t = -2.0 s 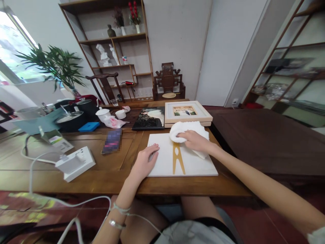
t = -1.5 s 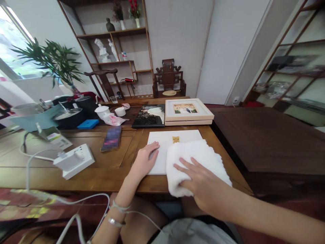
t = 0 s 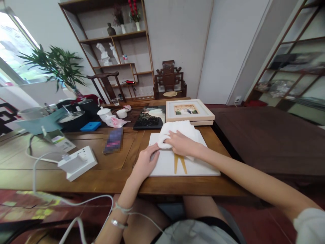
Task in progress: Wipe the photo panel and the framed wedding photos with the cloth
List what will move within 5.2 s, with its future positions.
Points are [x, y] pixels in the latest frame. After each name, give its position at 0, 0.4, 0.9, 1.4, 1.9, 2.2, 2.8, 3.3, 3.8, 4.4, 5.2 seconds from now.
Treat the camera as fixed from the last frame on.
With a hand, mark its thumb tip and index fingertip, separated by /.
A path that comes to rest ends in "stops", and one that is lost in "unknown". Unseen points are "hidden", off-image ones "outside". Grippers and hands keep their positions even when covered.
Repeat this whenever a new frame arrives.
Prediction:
white cloth: [179, 134] [179, 136] [180, 139] [188, 157] [165, 134] [184, 130] [197, 134] [214, 167] [197, 132] [205, 148] [201, 147]
left hand: [159, 152]/[164, 148] [158, 152]/[163, 148] [156, 147]/[157, 139] [159, 151]/[163, 148] stops

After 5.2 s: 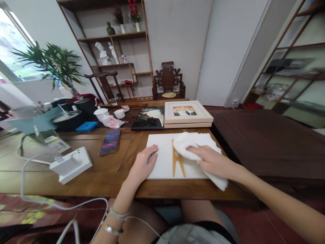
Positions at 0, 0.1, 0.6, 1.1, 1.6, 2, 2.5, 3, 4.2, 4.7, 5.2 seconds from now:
white cloth: [199, 149] [194, 141] [186, 160] [181, 137] [182, 171] [173, 138] [178, 171] [197, 148] [246, 144] [246, 132] [246, 123]
white wedding portrait panel: [177, 157] [177, 157] [177, 157] [177, 157] [177, 157] [177, 157] [164, 146] [172, 154] [211, 119] [188, 142] [156, 132]
left hand: [157, 154]/[160, 149] [157, 154]/[160, 149] [157, 154]/[160, 150] [157, 154]/[161, 150] [155, 154]/[162, 150] [150, 147]/[153, 139] [146, 147]/[146, 143] [143, 152]/[144, 147] [175, 151]/[169, 145] [173, 166]/[166, 153] [136, 145]/[138, 139]
right hand: [203, 161]/[183, 155] [193, 149]/[178, 143] [188, 181]/[172, 179] [179, 145]/[165, 143] [183, 195]/[169, 195] [168, 148]/[156, 143] [200, 180]/[185, 192] [211, 166]/[194, 166] [223, 147]/[230, 140] unknown

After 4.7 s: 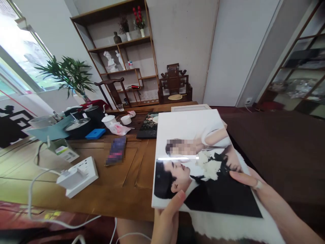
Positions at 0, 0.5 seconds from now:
white cloth: [276, 152] [274, 138]
white wedding portrait panel: [199, 163] [161, 152]
left hand: [182, 189]/[173, 171] [139, 162]/[142, 154]

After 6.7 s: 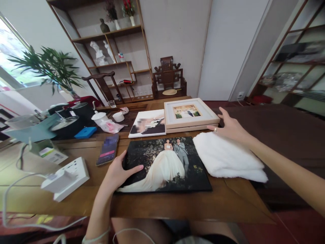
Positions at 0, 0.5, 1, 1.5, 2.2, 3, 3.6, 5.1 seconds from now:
white cloth: [227, 157] [228, 150] [236, 137] [217, 152] [222, 150] [216, 136] [201, 139] [239, 149]
dark wedding photo panel: hidden hidden [170, 164] [178, 168] [185, 173] stops
right hand: [209, 128]/[218, 110] [228, 180]/[219, 172] [240, 152]/[235, 148] [227, 174]/[209, 167] [237, 170]/[218, 162] [231, 158]/[219, 158] [205, 154]/[191, 149] [235, 148]/[233, 148]

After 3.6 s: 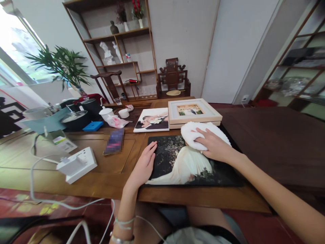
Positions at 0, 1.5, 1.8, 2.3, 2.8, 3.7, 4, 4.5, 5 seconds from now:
white cloth: [203, 136] [239, 144] [265, 133] [253, 120] [211, 138] [208, 139] [211, 154] [208, 136] [210, 168]
right hand: [206, 147]/[193, 143] [234, 139]/[232, 139] [262, 115]/[265, 109] [245, 129]/[249, 124] [218, 153]/[205, 149] [213, 152]/[200, 147] [222, 174]/[202, 170] [213, 150]/[200, 144] [226, 192]/[204, 192]

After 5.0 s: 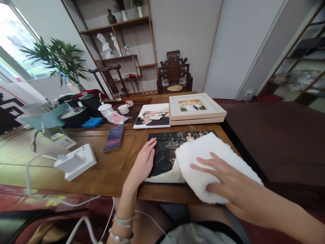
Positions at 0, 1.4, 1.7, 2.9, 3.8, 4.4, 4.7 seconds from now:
white cloth: [213, 166] [212, 133] [214, 156] [207, 164] [203, 161] [224, 185] [211, 156]
right hand: [232, 193]/[208, 192] [217, 149]/[203, 144] [224, 181]/[202, 177] [223, 190]/[205, 193] [218, 188]/[198, 187] [225, 209]/[207, 209] [223, 180]/[200, 172]

